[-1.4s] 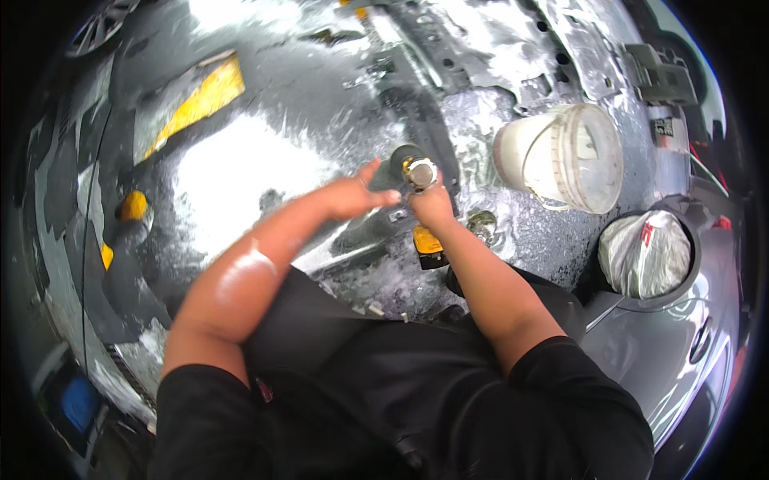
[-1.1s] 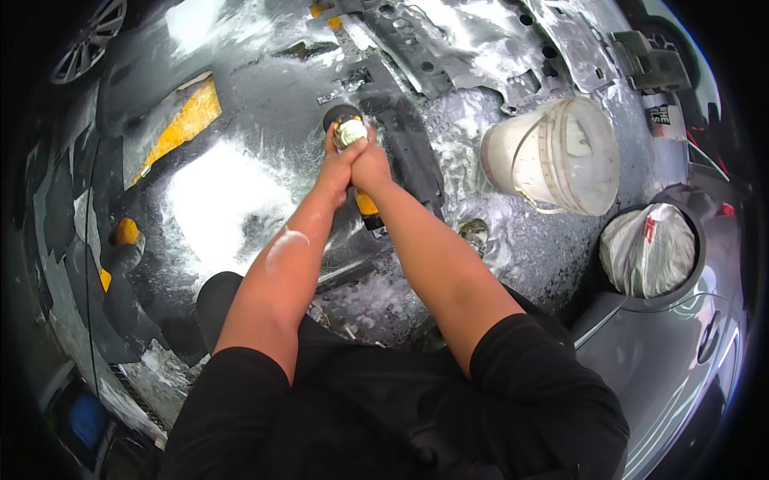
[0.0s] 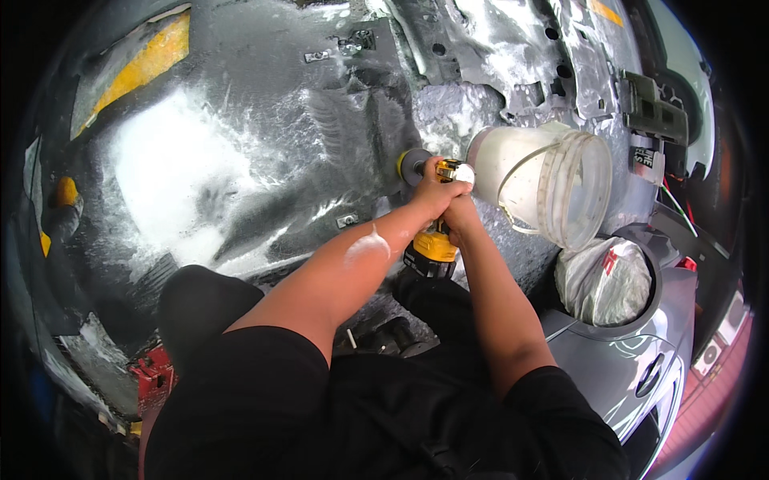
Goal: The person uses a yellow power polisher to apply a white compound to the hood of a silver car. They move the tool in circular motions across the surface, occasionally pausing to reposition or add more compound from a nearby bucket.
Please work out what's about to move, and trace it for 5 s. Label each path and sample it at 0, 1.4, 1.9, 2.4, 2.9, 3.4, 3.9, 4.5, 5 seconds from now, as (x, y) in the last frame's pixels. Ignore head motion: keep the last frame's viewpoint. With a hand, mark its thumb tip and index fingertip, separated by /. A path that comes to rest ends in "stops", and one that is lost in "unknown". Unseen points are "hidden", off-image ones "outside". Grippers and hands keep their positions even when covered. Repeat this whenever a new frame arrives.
yellow cordless drill with round brush attachment: (445, 192) (368, 116) (299, 117) (231, 159) (349, 163) (216, 211) (335, 216) (200, 249) (317, 183)
left hand: (469, 184)/(441, 156) (392, 102)/(362, 78) (299, 95)/(281, 81) (212, 138)/(229, 128) (354, 142)/(343, 114) (199, 197)/(199, 180) (337, 204)/(322, 169) (182, 243)/(178, 225) (320, 167)/(296, 140)
right hand: (432, 190)/(434, 186) (353, 114)/(355, 109) (284, 124)/(307, 107) (219, 165)/(248, 122) (334, 161)/(360, 139) (208, 221)/(225, 174) (321, 219)/(342, 181) (193, 256)/(197, 233) (301, 191)/(323, 157)

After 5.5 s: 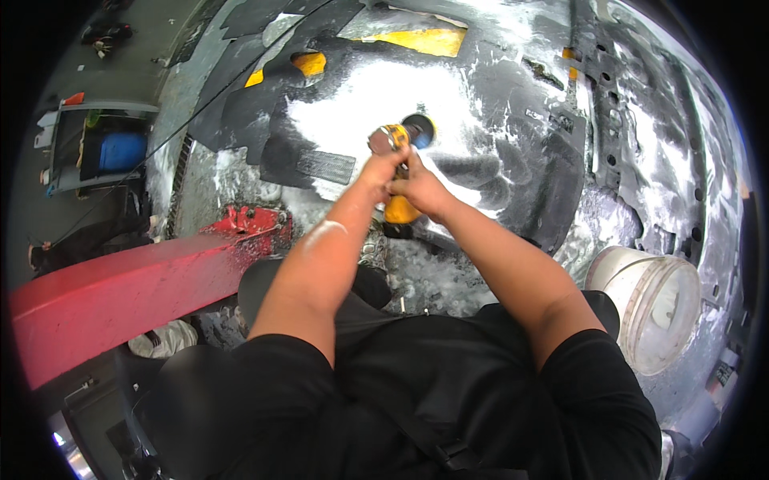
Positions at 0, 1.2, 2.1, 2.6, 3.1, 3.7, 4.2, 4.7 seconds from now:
yellow cordless drill with round brush attachment: (398, 160) (262, 173) (312, 170) (335, 178) (279, 134) (339, 133) (288, 121) (287, 123)
left hand: (409, 147)/(410, 150) (268, 178)/(265, 175) (318, 182)/(310, 167) (343, 187)/(336, 173) (287, 137)/(283, 138) (346, 141)/(341, 135) (296, 125)/(291, 127) (296, 123)/(294, 126)
right hand: (389, 186)/(405, 147) (635, 259)/(646, 228) (629, 239)/(638, 209) (628, 240)/(638, 212) (538, 184)/(547, 153) (502, 183)/(532, 155) unknown

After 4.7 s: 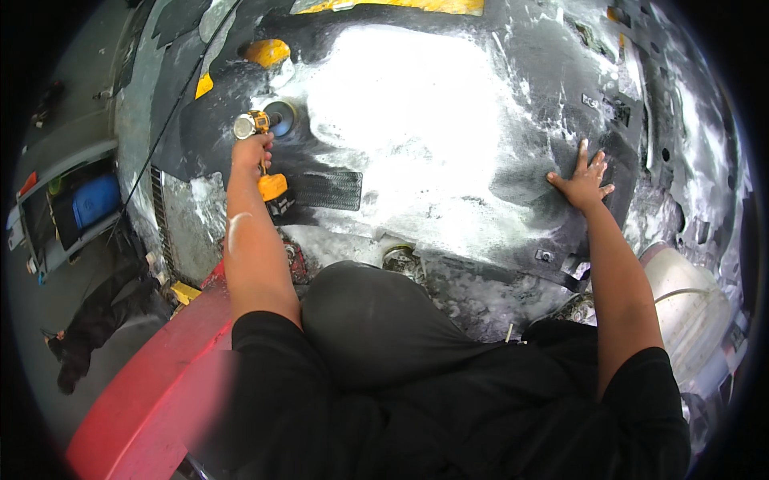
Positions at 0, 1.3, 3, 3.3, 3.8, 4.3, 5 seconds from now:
yellow cordless drill with round brush attachment: (260, 138) (314, 140) (335, 109) (437, 109) (331, 87) (425, 62) (399, 64)
left hand: (271, 135)/(269, 139) (328, 140)/(322, 143) (353, 98)/(346, 102) (456, 114)/(445, 111) (348, 83)/(340, 85) (444, 64)/(432, 58) (415, 69)/(391, 54)

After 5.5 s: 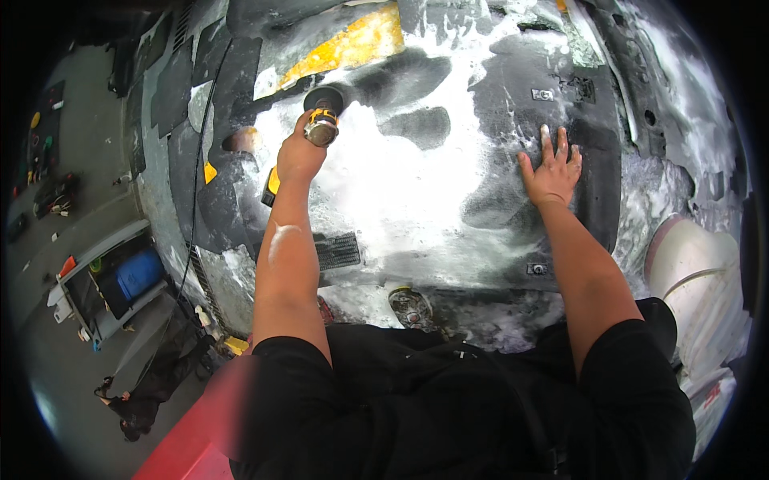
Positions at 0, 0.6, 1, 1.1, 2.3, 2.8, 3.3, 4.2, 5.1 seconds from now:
yellow cordless drill with round brush attachment: (314, 133) (251, 139) (244, 152) (243, 151) (294, 124) (281, 204) (281, 142) (279, 157) (288, 161)
left hand: (320, 140)/(308, 111) (260, 131)/(255, 134) (250, 137)/(249, 138) (250, 136)/(249, 137) (305, 133)/(280, 118) (292, 208)/(285, 207) (294, 135)/(288, 135) (297, 151)/(294, 155) (302, 169)/(297, 167)

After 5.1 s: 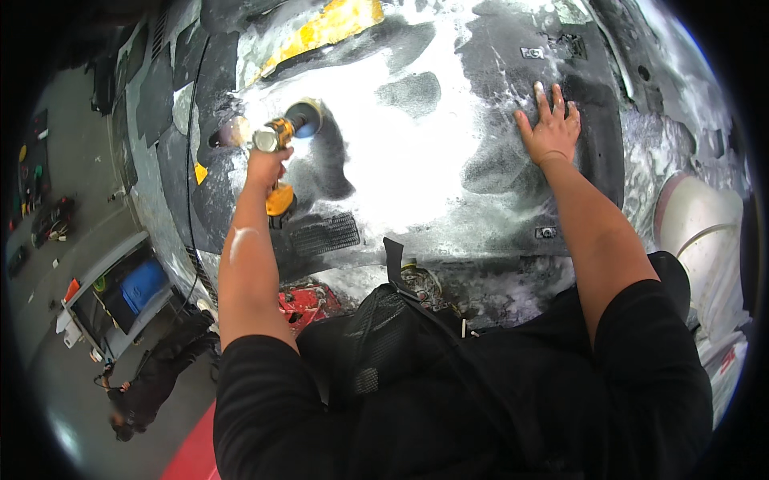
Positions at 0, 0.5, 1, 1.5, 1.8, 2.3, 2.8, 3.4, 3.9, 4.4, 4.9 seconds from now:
yellow cordless drill with round brush attachment: (278, 146) (315, 165) (333, 204) (312, 117) (350, 194) (382, 86) (357, 128) (397, 186) (400, 130) (400, 64) (417, 210)
left hand: (293, 153)/(288, 151) (327, 175)/(311, 159) (337, 208)/(335, 182) (320, 134)/(312, 117) (352, 199)/(352, 168) (382, 105)/(382, 77) (360, 140)/(362, 113) (395, 190)/(404, 158) (396, 145)/(399, 118) (396, 87)/(398, 66) (416, 223)/(417, 188)

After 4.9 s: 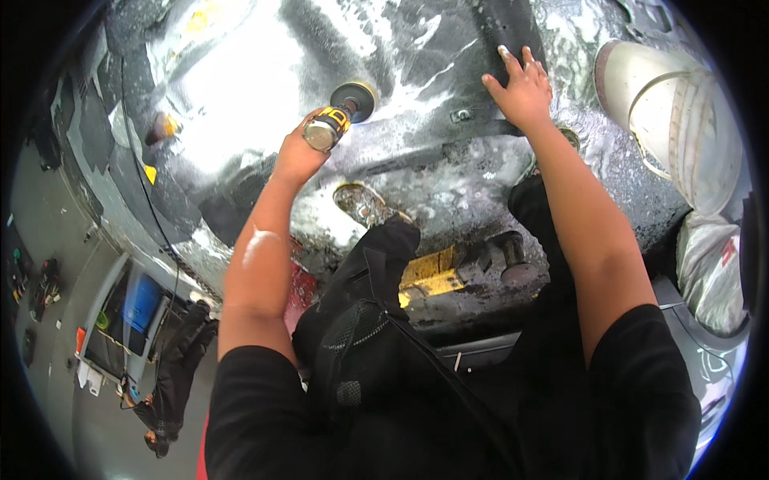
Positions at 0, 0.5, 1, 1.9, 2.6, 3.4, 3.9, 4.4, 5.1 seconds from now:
yellow cordless drill with round brush attachment: (326, 130) (320, 178) (392, 137) (480, 132) (424, 67) (462, 50) (467, 14) (569, 145) (568, 78)
left hand: (327, 141)/(321, 110) (323, 194)/(312, 170) (404, 156)/(388, 129) (487, 151)/(482, 112) (445, 80)/(432, 67) (460, 70)/(447, 46) (488, 33)/(465, 10) (592, 150)/(569, 140) (575, 157)/(556, 84)
right hand: (487, 77)/(503, 49) (481, 169)/(491, 132) (460, 283)/(472, 236) (457, 255)/(473, 212) (513, 203)/(530, 164) (545, 172)/(553, 140) (564, 166)/(571, 142) (562, 168)/(576, 127) (564, 55)/(558, 66)

